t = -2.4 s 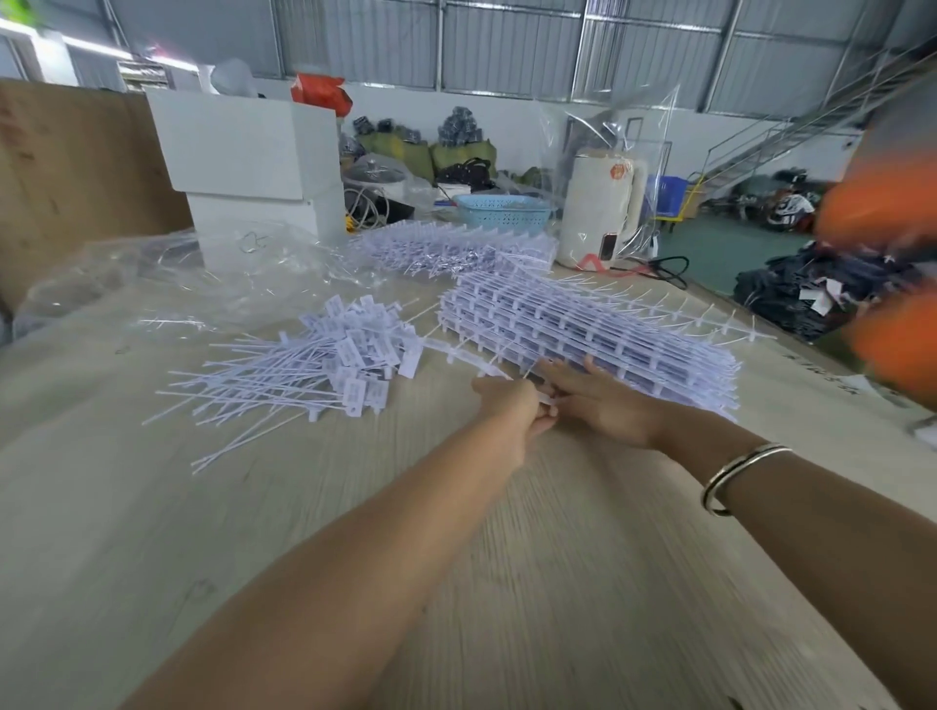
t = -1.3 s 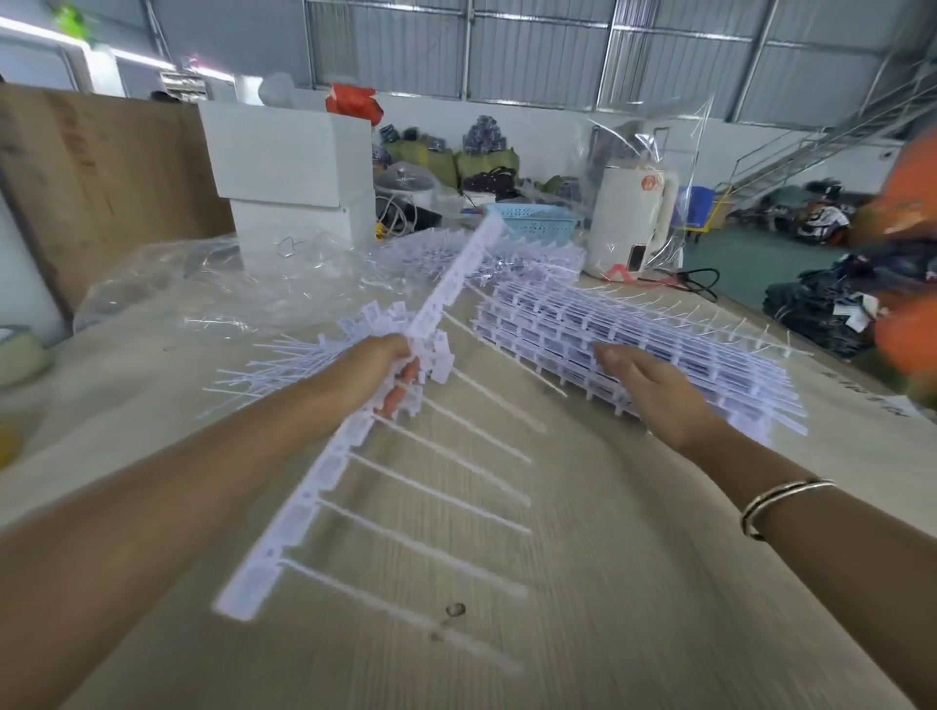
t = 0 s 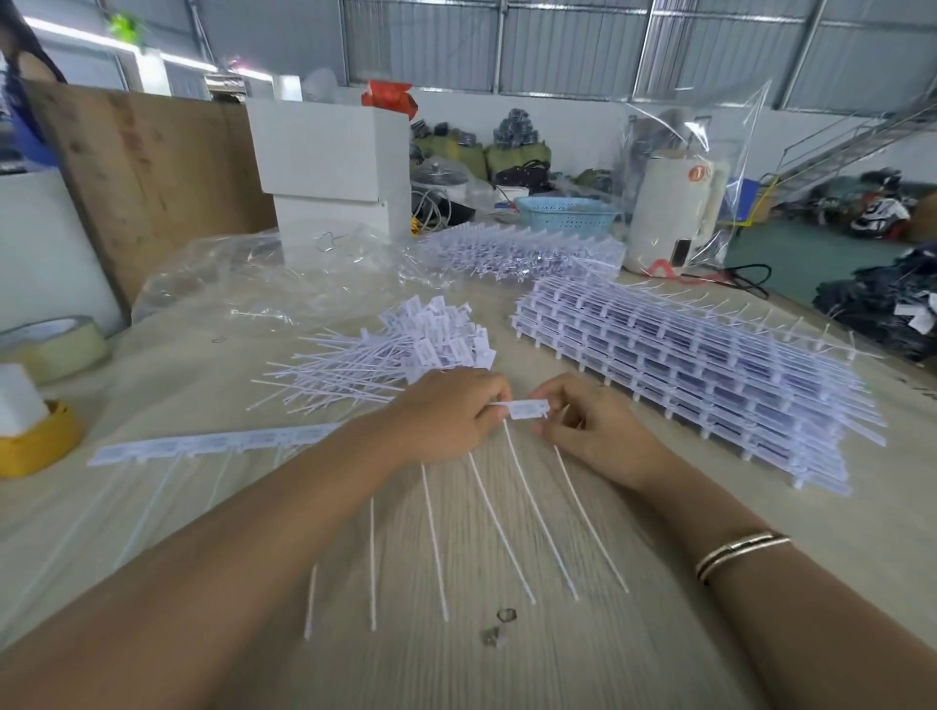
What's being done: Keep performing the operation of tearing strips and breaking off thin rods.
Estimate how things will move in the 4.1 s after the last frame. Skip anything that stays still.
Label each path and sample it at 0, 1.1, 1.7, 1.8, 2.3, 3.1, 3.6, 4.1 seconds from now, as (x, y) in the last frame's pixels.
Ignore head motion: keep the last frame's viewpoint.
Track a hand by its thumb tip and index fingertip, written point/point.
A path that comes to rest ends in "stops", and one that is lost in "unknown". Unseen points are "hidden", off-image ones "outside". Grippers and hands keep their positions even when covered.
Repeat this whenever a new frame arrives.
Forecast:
white plastic strip of tag ties: (329, 436) (344, 426) (322, 424) (307, 426) (347, 425) (365, 426) (354, 427) (374, 428)
left hand: (506, 403)/(507, 403) (499, 424)/(497, 423) (491, 404)/(497, 382) (485, 402)/(492, 376) (485, 401)/(483, 403) (499, 421)/(491, 410) (502, 441)/(496, 408) (483, 442)/(503, 422)
right hand: (533, 422)/(528, 408) (526, 415)/(545, 449) (545, 439)/(514, 400) (552, 437)/(509, 412) (534, 411)/(510, 388) (509, 429)/(512, 434) (522, 418)/(516, 415) (519, 418)/(522, 437)

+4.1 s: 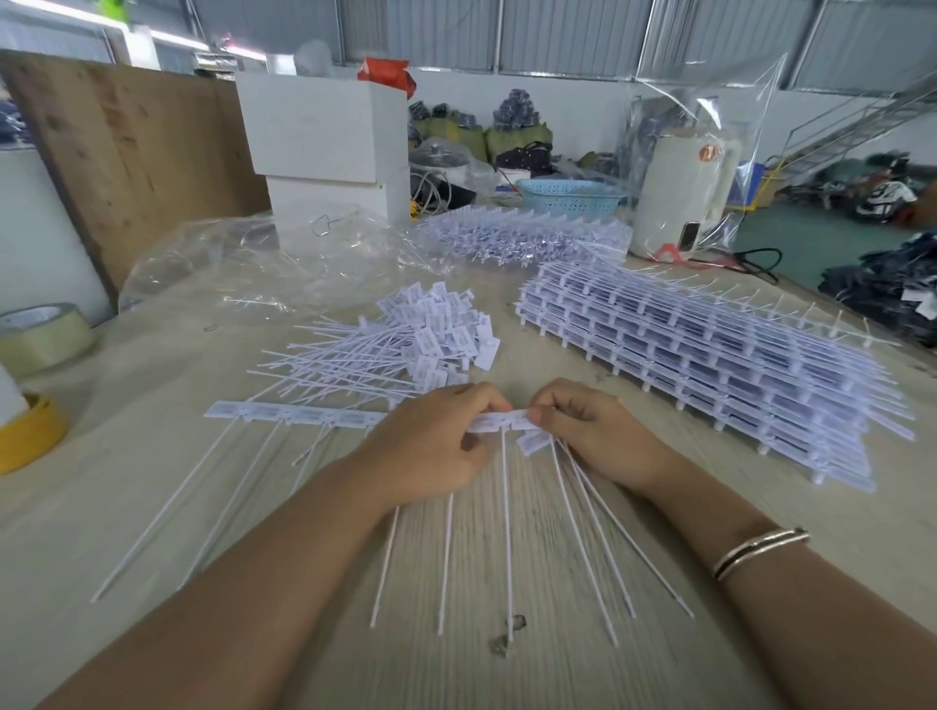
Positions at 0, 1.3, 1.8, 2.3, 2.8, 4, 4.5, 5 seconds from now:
white plastic strip of tag ties: (373, 422) (395, 426) (389, 424) (371, 421) (400, 404) (390, 419) (373, 413) (391, 417)
left hand: (488, 436)/(510, 416) (528, 416)/(521, 414) (522, 404)/(517, 413) (517, 411)/(492, 385) (528, 410)/(512, 375) (519, 402)/(508, 400) (505, 397)/(498, 389) (519, 417)/(526, 370)
right hand: (525, 411)/(529, 431) (540, 398)/(546, 410) (557, 383)/(565, 395) (551, 382)/(531, 380) (506, 390)/(495, 387) (516, 390)/(503, 403) (533, 385)/(527, 401) (497, 398)/(491, 420)

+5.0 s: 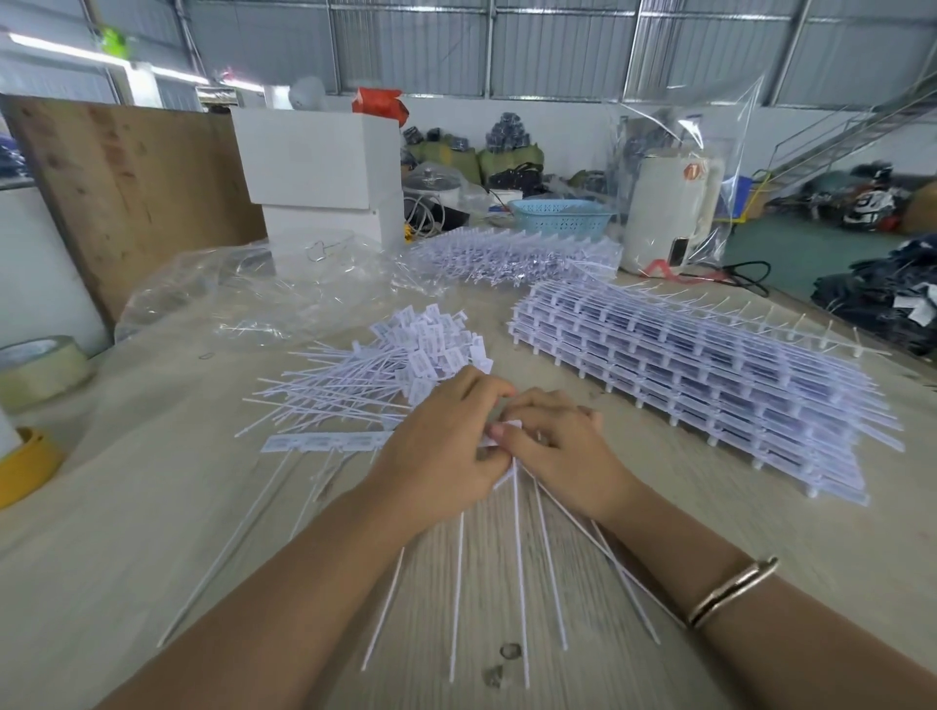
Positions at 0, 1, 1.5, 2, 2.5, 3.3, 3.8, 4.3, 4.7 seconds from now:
white plastic strip of tag ties: (384, 442) (411, 440) (416, 433) (385, 439) (393, 445) (436, 439) (443, 432) (421, 445) (413, 449)
left hand: (511, 438)/(517, 390) (498, 431)/(498, 418) (504, 420)/(502, 414) (490, 409)/(494, 405) (502, 434)/(508, 376) (493, 428)/(498, 414) (513, 413)/(510, 412) (512, 428)/(518, 416) (491, 434)/(494, 376)
right hand: (489, 420)/(483, 442) (498, 414)/(494, 424) (504, 409)/(494, 412) (538, 390)/(530, 401) (494, 404)/(483, 420) (499, 423)/(493, 426) (508, 402)/(503, 410) (553, 380)/(544, 388) (509, 394)/(496, 390)

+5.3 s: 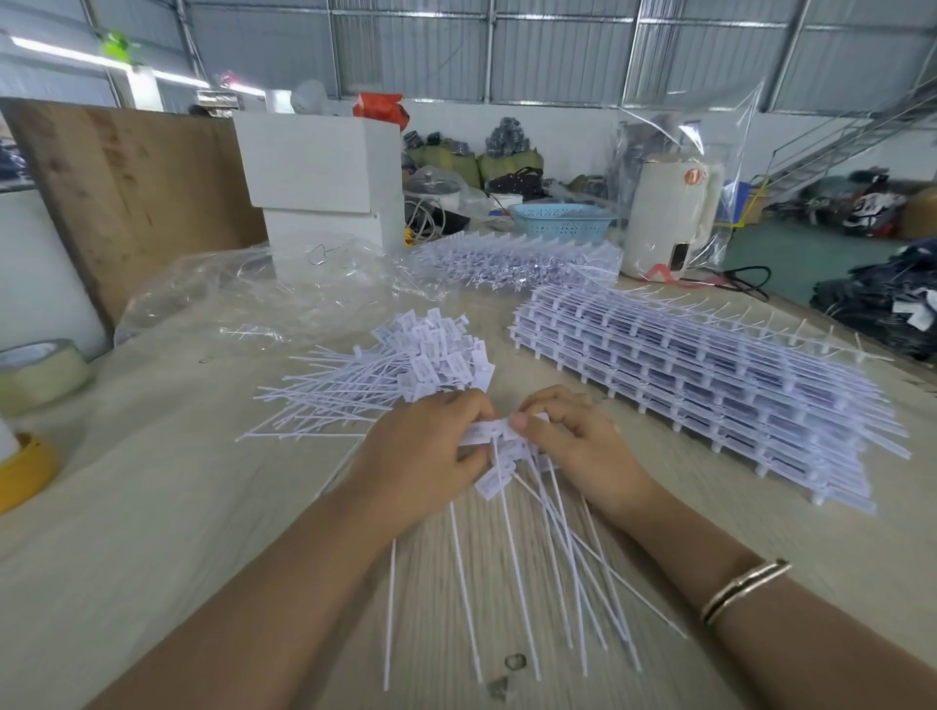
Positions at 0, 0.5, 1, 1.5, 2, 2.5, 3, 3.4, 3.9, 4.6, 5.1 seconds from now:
white plastic strip of tag ties: (461, 438) (462, 436) (459, 426) (441, 431) (474, 444) (482, 436) (486, 433) (464, 433) (454, 419) (503, 423) (511, 409)
left hand: (488, 438)/(495, 418) (493, 435)/(504, 422) (502, 415)/(511, 416) (489, 431)/(496, 414) (512, 447)/(517, 404) (493, 437)/(494, 428) (505, 434)/(505, 429) (508, 431)/(508, 427) (465, 422)/(473, 368) (502, 430)/(500, 406) (495, 403)/(502, 431)
right hand: (505, 419)/(508, 437) (502, 426)/(497, 426) (515, 412)/(514, 418) (498, 436)/(489, 428) (506, 421)/(512, 449) (494, 434)/(498, 452) (502, 419)/(500, 440) (525, 403)/(526, 421) (510, 397)/(512, 379) (506, 417)/(512, 430) (513, 401)/(514, 416)

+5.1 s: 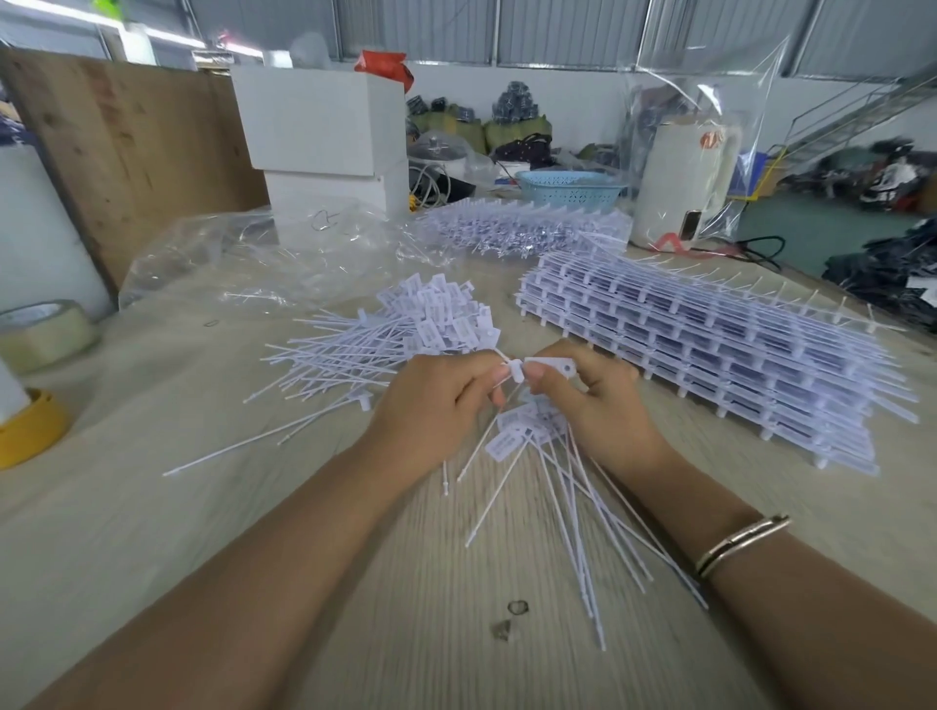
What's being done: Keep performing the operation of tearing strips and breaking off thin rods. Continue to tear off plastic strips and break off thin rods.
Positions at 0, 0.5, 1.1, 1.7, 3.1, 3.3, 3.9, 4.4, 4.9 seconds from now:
bunch of white plastic tag ties: hidden (537, 455) (506, 438) (467, 412) (412, 274) (388, 341) hidden hidden hidden
left hand: (502, 365)/(509, 393) (465, 388)/(510, 345) (559, 431)/(474, 443) (501, 431)/(463, 389) (370, 282)/(395, 254) (360, 363)/(381, 315) (402, 393)/(409, 309) (541, 360)/(569, 361) (611, 363)/(630, 359)
right hand: (520, 362)/(522, 377) (533, 358)/(528, 361) (544, 424)/(553, 463) (503, 452)/(532, 474) (572, 356)/(533, 390) (569, 356)/(530, 392) (551, 368)/(520, 404) (547, 389)/(536, 396) (653, 343)/(645, 339)

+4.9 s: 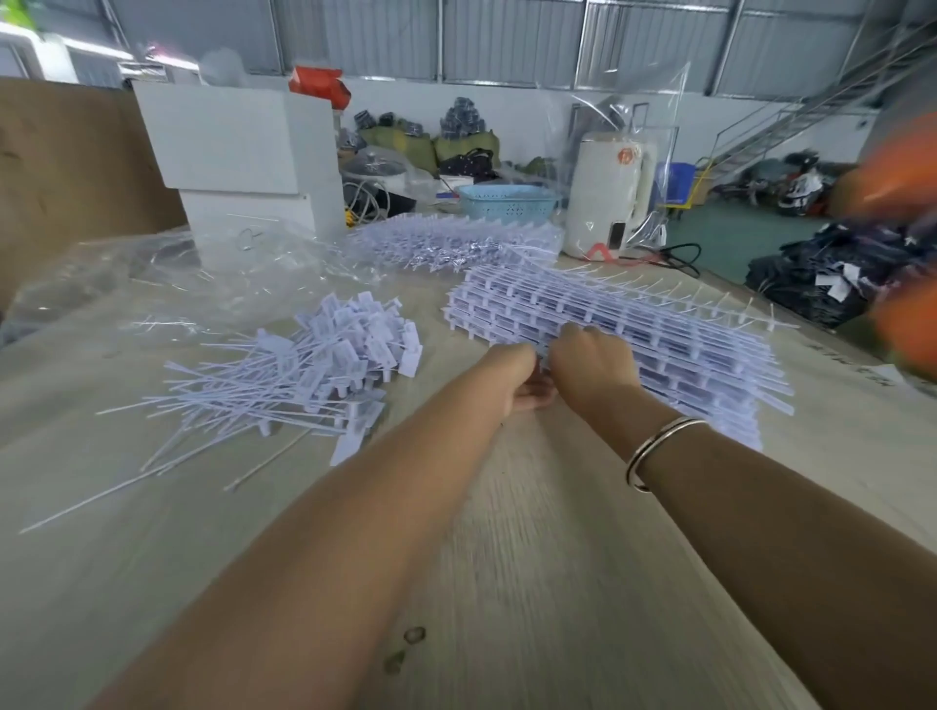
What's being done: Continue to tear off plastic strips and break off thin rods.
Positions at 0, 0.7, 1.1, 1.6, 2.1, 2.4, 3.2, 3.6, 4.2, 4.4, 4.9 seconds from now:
white plastic strip of tag ties: (549, 359) (538, 360) (480, 373) (340, 374) (415, 419) (496, 431) (522, 452) (529, 449) (531, 448) (577, 453) (562, 453)
single white plastic tag tie: hidden hidden hidden hidden hidden hidden hidden hidden (379, 433) (368, 450) (361, 483)
left hand: (531, 374)/(547, 369) (535, 359)/(540, 351) (453, 334)/(460, 331) (395, 348)/(391, 391) (339, 414)/(328, 447) (383, 428)/(371, 439) (371, 414)/(364, 431) (370, 404)/(348, 446) (373, 374)/(387, 398) (372, 403)/(372, 437) (394, 398)/(385, 456)
right hand: (570, 353)/(565, 349) (533, 359)/(538, 355) (524, 319)/(522, 332) (542, 275)/(527, 272) (489, 368)/(525, 417) (417, 378)/(422, 386) (358, 433)/(373, 454) (374, 436)/(380, 448) (393, 390)/(392, 412) (430, 381)/(433, 411) (393, 437)/(380, 416)

